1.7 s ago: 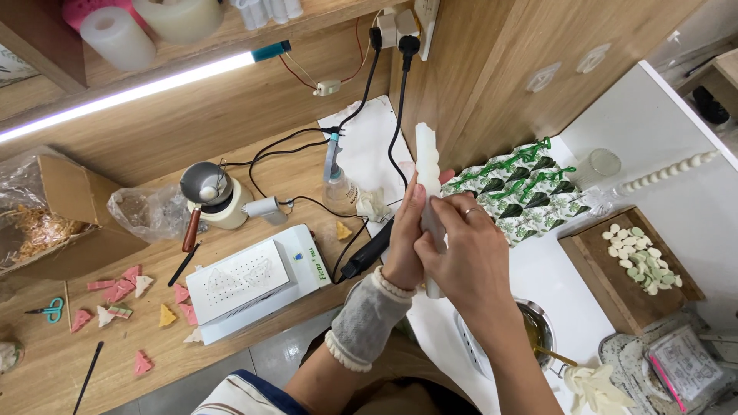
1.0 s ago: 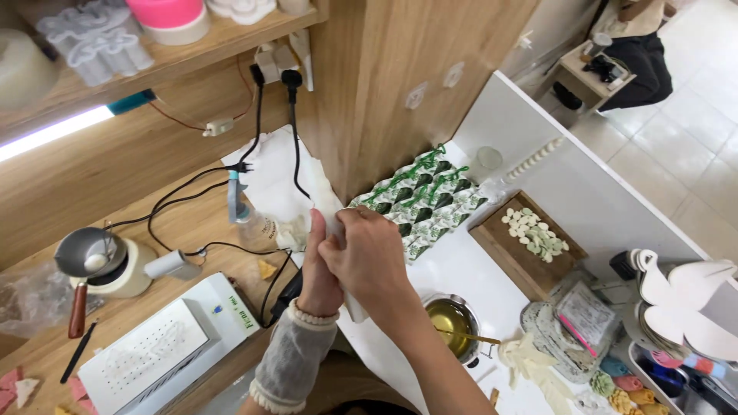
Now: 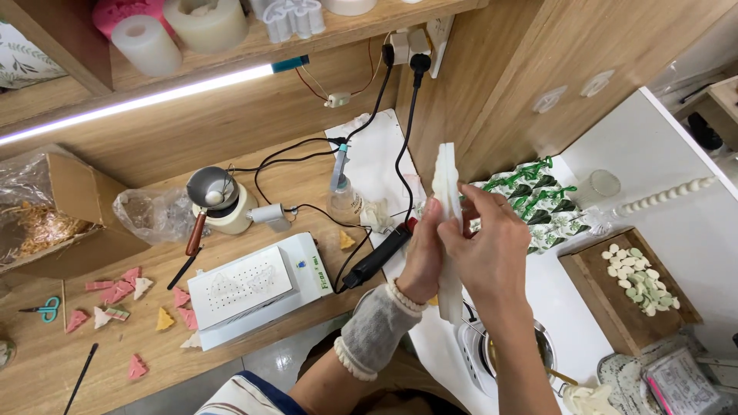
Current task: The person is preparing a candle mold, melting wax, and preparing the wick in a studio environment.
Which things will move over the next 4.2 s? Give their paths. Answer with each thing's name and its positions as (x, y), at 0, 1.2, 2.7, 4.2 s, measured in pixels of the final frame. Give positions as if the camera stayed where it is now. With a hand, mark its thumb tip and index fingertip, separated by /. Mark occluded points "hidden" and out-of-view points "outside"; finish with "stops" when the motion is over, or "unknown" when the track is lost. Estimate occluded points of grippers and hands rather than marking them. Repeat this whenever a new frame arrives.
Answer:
translucent silicone candle mold: (449, 225) (441, 238) (436, 232) (500, 275)
left hand: (429, 203)/(460, 192) (424, 205)/(449, 206) (424, 196)/(446, 182) (466, 239)/(511, 242)
right hand: (452, 219)/(464, 191) (449, 277)/(468, 241) (446, 291)/(454, 233) (488, 274)/(486, 226)

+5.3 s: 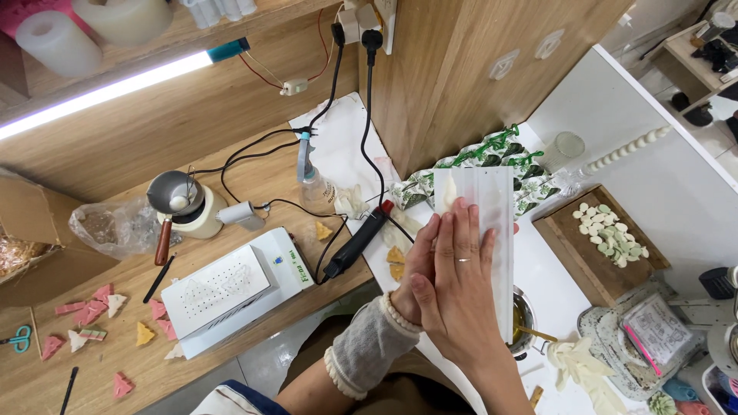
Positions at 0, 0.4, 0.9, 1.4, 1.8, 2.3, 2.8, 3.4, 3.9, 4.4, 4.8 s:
translucent silicone candle mold: (482, 248) (431, 261) (351, 315) (245, 348) (190, 350) (195, 340) (210, 324) (191, 315) stops
white spiral candle: (450, 194) (407, 267) (331, 332) (229, 363) (176, 361) (181, 348) (194, 332) (172, 320) stops
left hand: (433, 217)/(488, 206) (382, 218)/(431, 211) (283, 284)/(301, 274) (162, 306)/(186, 306) (118, 295)/(144, 296) (133, 266)/(156, 275) (151, 253)/(171, 262) (157, 253)/(179, 264) (163, 245)/(180, 261) (167, 251)/(189, 266) (170, 247)/(189, 254)
right hand: (416, 273)/(451, 213) (456, 243)/(477, 207) (343, 279)/(333, 263) (235, 301)/(223, 305) (194, 300)/(184, 298) (212, 289)/(208, 283) (231, 280)/(228, 277) (200, 259)/(211, 255) (197, 253)/(208, 248) (204, 241)/(209, 239) (205, 240)/(210, 238)

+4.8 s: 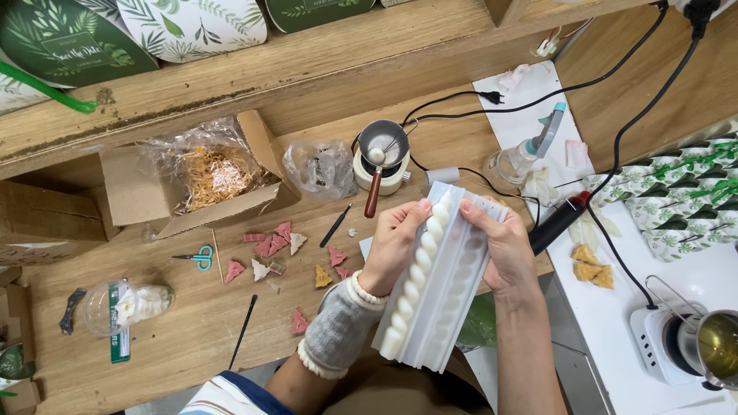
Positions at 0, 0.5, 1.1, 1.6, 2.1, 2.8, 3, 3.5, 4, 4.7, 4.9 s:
translucent silicone candle mold: (439, 277) (443, 265) (449, 264) (450, 265) (471, 275) (457, 266) (449, 262) (469, 241) (469, 241) (481, 224) (480, 224)
white spiral candle: (416, 277) (421, 268) (425, 265) (430, 270) (470, 284) (434, 271) (426, 265) (444, 244) (446, 241) (456, 221) (454, 221)
left hand: (426, 204)/(442, 215) (426, 196)/(437, 214) (427, 198)/(444, 219) (430, 197)/(446, 221) (452, 204)/(456, 229) (425, 197)/(443, 207) (420, 193)/(436, 206) (427, 213)/(447, 222) (428, 211)/(442, 226) (438, 231)/(450, 238) (435, 239)/(448, 249)
right hand: (467, 205)/(462, 204) (457, 223)/(458, 208) (459, 220)/(462, 208) (468, 223)/(468, 209) (490, 221)/(470, 208) (465, 213)/(464, 203) (459, 214)/(456, 203) (465, 231)/(463, 221) (472, 229)/(468, 220) (484, 211)/(481, 201) (484, 210)/(480, 201)

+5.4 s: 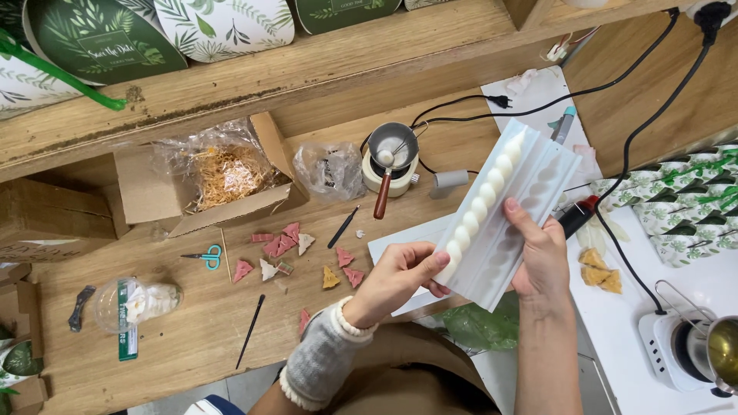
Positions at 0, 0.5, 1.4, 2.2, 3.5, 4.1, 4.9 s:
translucent silicone candle mold: (504, 214) (499, 217) (456, 226) (451, 212) (455, 202) (452, 207) (476, 227)
white spiral candle: (477, 210) (476, 213) (443, 229) (461, 212) (457, 207) (458, 209) (469, 233)
left hand: (445, 259)/(455, 265) (437, 246)/(453, 255) (441, 205)/(453, 220) (447, 209)/(453, 224) (446, 217)/(453, 205) (445, 223)/(439, 192) (457, 229)/(459, 212)
right hand: (511, 203)/(505, 194) (509, 206)/(504, 194) (476, 214)/(517, 185) (457, 220)/(474, 194) (444, 242)/(473, 210) (452, 228)/(475, 203) (460, 227)/(484, 201)

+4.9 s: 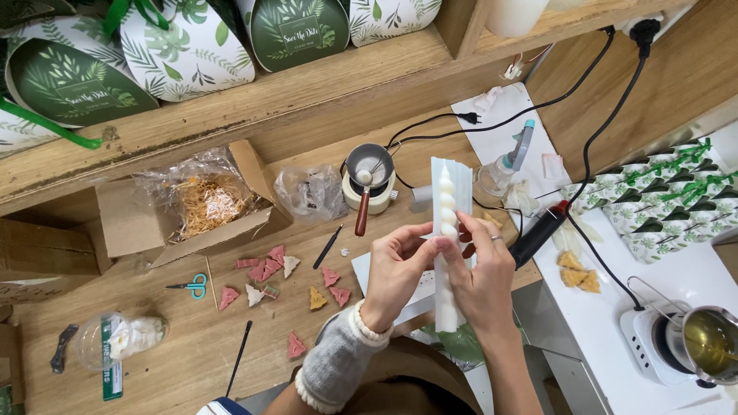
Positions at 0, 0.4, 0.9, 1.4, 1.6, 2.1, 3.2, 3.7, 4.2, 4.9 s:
translucent silicone candle mold: (453, 236) (440, 233) (455, 233) (479, 248) (534, 274) (676, 368) outside outside outside outside
white spiral candle: (447, 242) (457, 228) (460, 276) (488, 296) (538, 321) outside outside hidden hidden outside
pointed white spiral candle piece: hidden hidden (491, 203) (568, 278) (565, 310) (712, 413) outside outside stops
left hand: (436, 239)/(438, 223) (449, 246)/(451, 240) (444, 241)/(446, 235) (465, 255)/(468, 253) (518, 290)/(520, 284) (654, 373)/(649, 372) (733, 403)/(733, 400) outside outside outside
right hand: (437, 237)/(458, 211) (459, 227)/(460, 217) (499, 230)/(489, 215) (534, 297)/(535, 273) (517, 311)/(541, 303) (652, 400)/(673, 393) outside outside outside outside

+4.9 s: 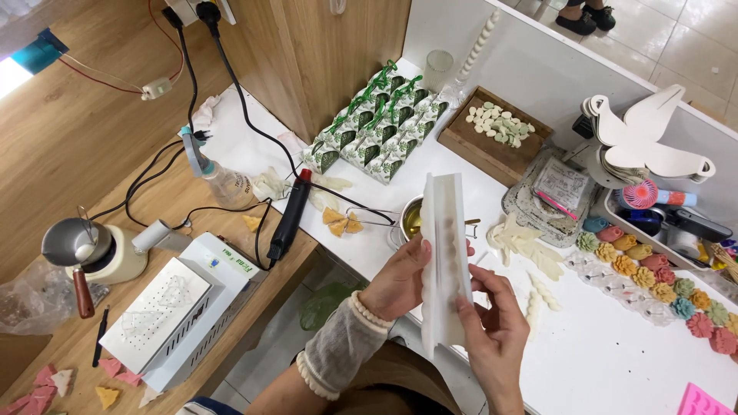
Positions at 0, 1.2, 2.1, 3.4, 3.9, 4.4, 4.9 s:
translucent silicone candle mold: (445, 263) (456, 288) (450, 276) (431, 286) (423, 307) (448, 281) (480, 277)
left hand: (424, 239)/(455, 233) (433, 295)/(438, 273) (448, 287)/(445, 267) (436, 241)/(429, 250) (433, 238)/(441, 247) (450, 251)/(434, 264) (457, 307)/(424, 312)
right hand: (464, 299)/(472, 267) (438, 296)/(441, 274) (452, 282)/(462, 269) (452, 241)/(445, 237) (445, 233)/(435, 237) (487, 206)/(473, 213) (528, 208)/(514, 216)

